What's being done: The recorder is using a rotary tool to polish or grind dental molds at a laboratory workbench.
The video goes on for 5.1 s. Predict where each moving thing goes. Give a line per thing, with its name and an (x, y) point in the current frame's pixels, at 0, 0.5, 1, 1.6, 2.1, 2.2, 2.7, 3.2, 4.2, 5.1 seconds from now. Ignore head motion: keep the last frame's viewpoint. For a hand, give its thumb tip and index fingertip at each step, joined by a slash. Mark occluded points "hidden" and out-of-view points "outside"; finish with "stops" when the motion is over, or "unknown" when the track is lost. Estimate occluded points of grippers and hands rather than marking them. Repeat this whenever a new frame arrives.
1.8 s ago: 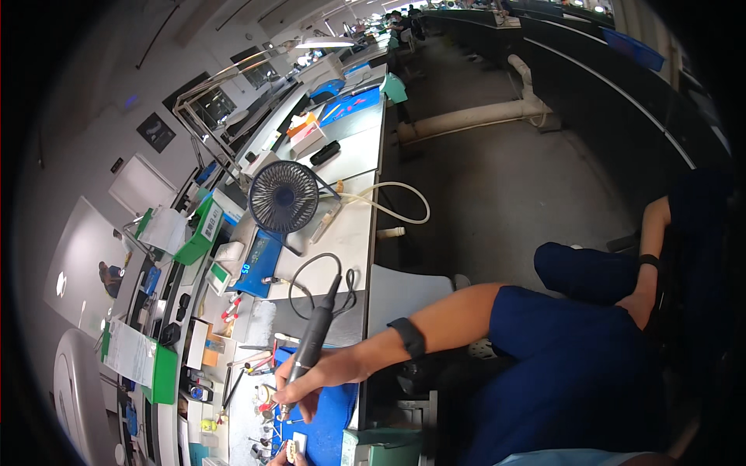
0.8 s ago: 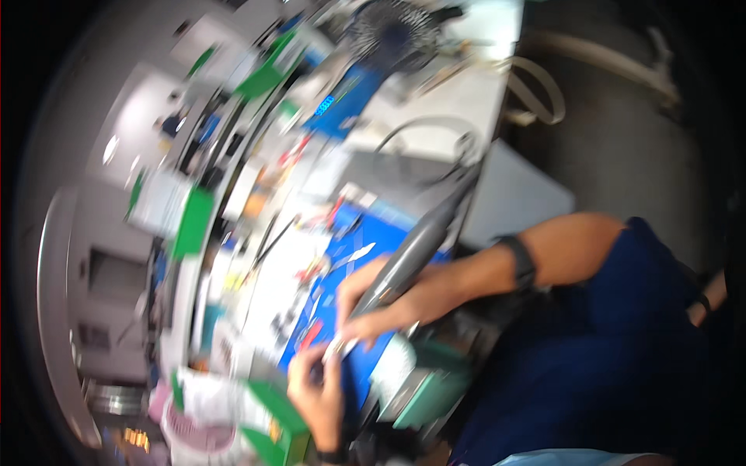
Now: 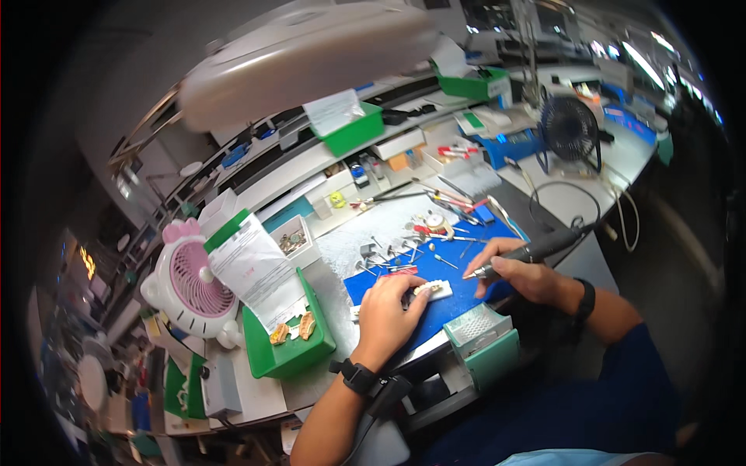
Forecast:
gray rotary handpiece: (534, 250) (533, 246) (502, 248) (528, 247) (502, 223) (508, 211) (495, 175) (511, 188) (514, 184) (521, 216)
small metal scissors: hidden hidden hidden hidden (280, 455) (280, 455) (280, 455) (280, 455) (278, 446) (234, 440)
white hinged dental model: (422, 294) (416, 300) (426, 296) (426, 290) (430, 292) (435, 288) hidden hidden (402, 294) (402, 294)
left hand: (426, 292)/(419, 284) (435, 285)/(428, 279) (434, 286)/(426, 280) (428, 288)/(420, 280) (437, 272)/(429, 264) (442, 267)/(433, 258) (451, 235)/(444, 219) (430, 261)/(412, 234) (274, 443)/(279, 439) (202, 428)/(215, 411)
right hand: (493, 259)/(478, 273) (513, 245)/(491, 255) (510, 232)/(491, 244) (494, 247)/(476, 259) (515, 211)/(489, 221) (520, 198)/(494, 211) (504, 166)/(477, 191) (521, 176)/(497, 187) (521, 174)/(497, 186) (520, 205)/(494, 217)

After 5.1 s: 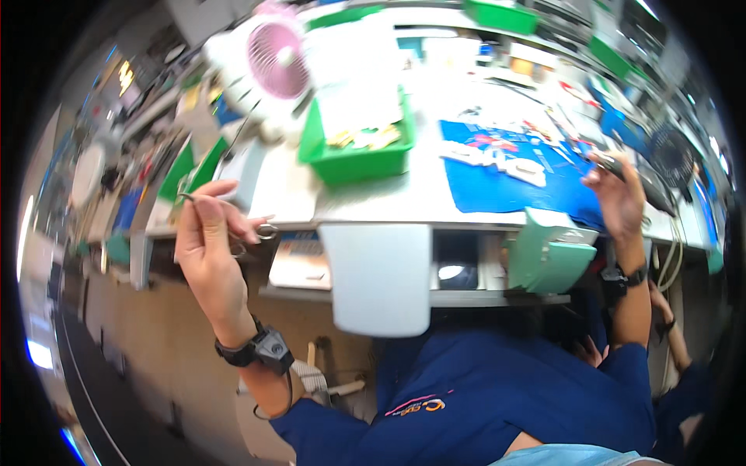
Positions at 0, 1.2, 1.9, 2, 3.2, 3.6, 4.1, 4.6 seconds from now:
gray rotary handpiece: (624, 172) (646, 178) (646, 178) (646, 178) (628, 187) (633, 193) (674, 165) (641, 167)
small metal scissors: (237, 226) (596, 136) (614, 86) (609, 86) hidden hidden hidden hidden
white hinged dental model: (494, 160) (494, 160) (494, 160) (494, 160) (507, 170) stops
left hand: (203, 196)/(231, 183) (560, 105)/(560, 110) (542, 127)/(542, 107) (534, 126)/(534, 114) (505, 174)/(502, 160) (505, 179)/(507, 162) (505, 180)/(509, 165) (511, 177)/(511, 163)
right hand: (629, 164)/(605, 156) (612, 169)/(603, 146) (624, 94)/(621, 101) (620, 91)/(617, 98) (608, 180)/(629, 205) (618, 178)/(631, 195) (680, 155)/(661, 166) (613, 166)/(584, 149)

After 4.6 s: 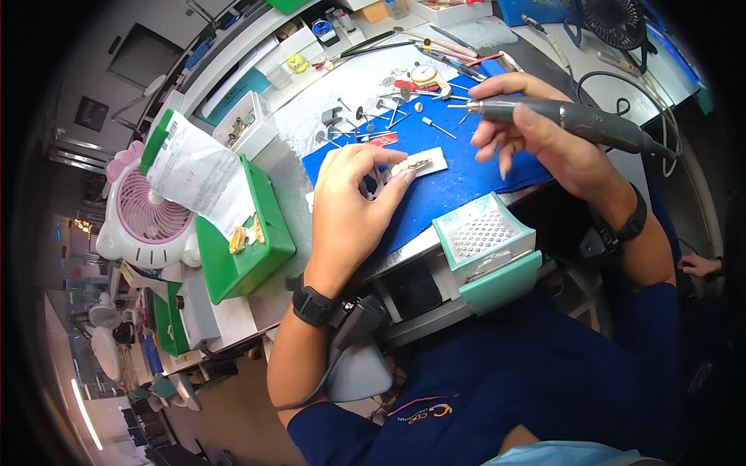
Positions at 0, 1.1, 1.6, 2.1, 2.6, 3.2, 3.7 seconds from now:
gray rotary handpiece: (565, 120) (557, 167) (550, 179) (545, 161) (546, 160) (553, 162) (545, 166)
white hinged dental model: (402, 170) (380, 172) stops
left hand: (406, 178)/(396, 163) (443, 198)/(435, 177) (444, 201)/(438, 181) (443, 201)/(443, 185) (444, 201)/(443, 185) (444, 199)/(437, 178) (446, 203)/(441, 185)
right hand: (525, 100)/(474, 89) (493, 186)/(478, 158) (486, 199)/(474, 177) (488, 193)/(477, 179) (489, 191)/(478, 179) (496, 193)/(481, 177) (491, 197)/(477, 176)

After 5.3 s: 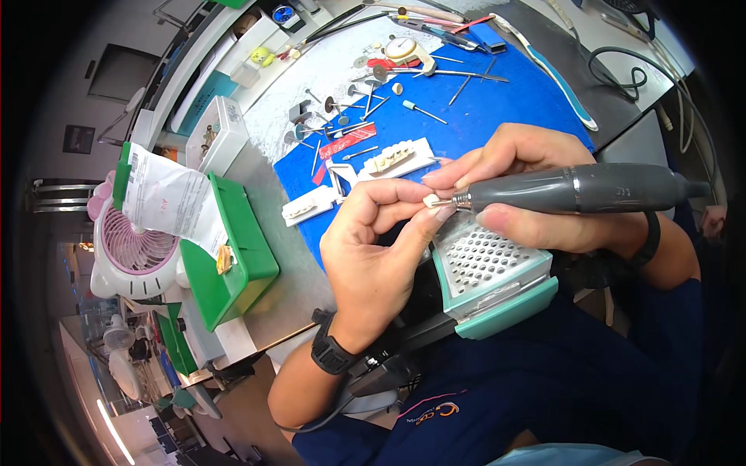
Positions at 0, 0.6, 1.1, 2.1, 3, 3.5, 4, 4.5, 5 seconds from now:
gray rotary handpiece: (574, 190) (570, 161) (564, 170) (567, 161) (572, 171) (570, 171) (573, 167) (571, 167) (576, 163)
left hand: (436, 211)/(419, 192) (433, 204)/(425, 179) (434, 206)/(427, 179) (436, 205)/(432, 179) (435, 208)/(428, 180) (434, 207)/(429, 181) (432, 208)/(430, 183) stops
right hand: (492, 222)/(476, 186) (489, 196)/(470, 176) (483, 206)/(465, 179) (487, 197)/(467, 174) (493, 196)/(472, 176) (486, 203)/(472, 181) (488, 203)/(470, 179) (490, 208)/(474, 182) (496, 199)/(477, 184)

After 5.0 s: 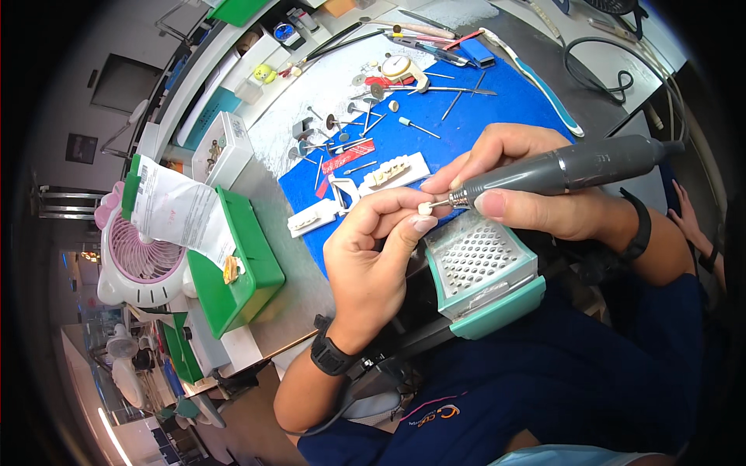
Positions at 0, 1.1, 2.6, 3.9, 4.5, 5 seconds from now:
gray rotary handpiece: (557, 169) (560, 186) (557, 179) (563, 184) (559, 184) (576, 145)
small white dental crown: (425, 209) (426, 207) (430, 206) (429, 207) (433, 209) (381, 191)
left hand: (423, 219)/(422, 198) (427, 222)/(420, 196) (430, 220)/(426, 196) (432, 222)/(425, 196) (434, 222)/(429, 197) (387, 204)/(376, 177)
right hand: (483, 207)/(466, 194) (483, 213)/(463, 189) (482, 211)/(461, 192) (484, 218)/(471, 194) (483, 220)/(467, 196) (514, 154)/(482, 138)

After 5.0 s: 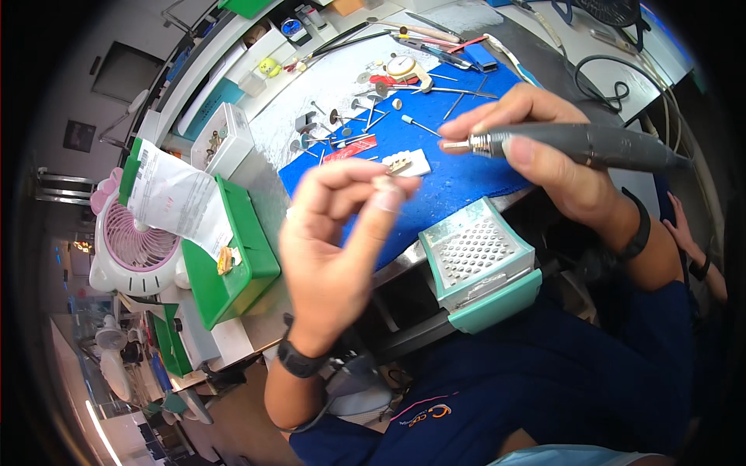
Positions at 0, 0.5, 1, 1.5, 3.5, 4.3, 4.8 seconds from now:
gray rotary handpiece: (574, 144) (587, 119) (589, 123) (585, 129) (580, 113) (403, 22) (473, 37)
small white dental crown: (384, 183) (372, 170) (372, 168) hidden hidden hidden hidden
white hinged dental model: (399, 165) (385, 173) (384, 173) (382, 172) (391, 183) (381, 197) (381, 197)
left hand: (390, 195)/(380, 169) (380, 178)/(369, 165) (379, 180)/(364, 167) (381, 180)/(375, 162) (380, 203)/(369, 166) (376, 81)/(346, 47) (440, 93)/(417, 95)
right hand: (515, 151)/(484, 136) (528, 100)/(490, 103) (524, 111)/(485, 107) (518, 121)/(483, 115) (480, 104)/(471, 124) (472, 25)/outside (502, 13)/outside

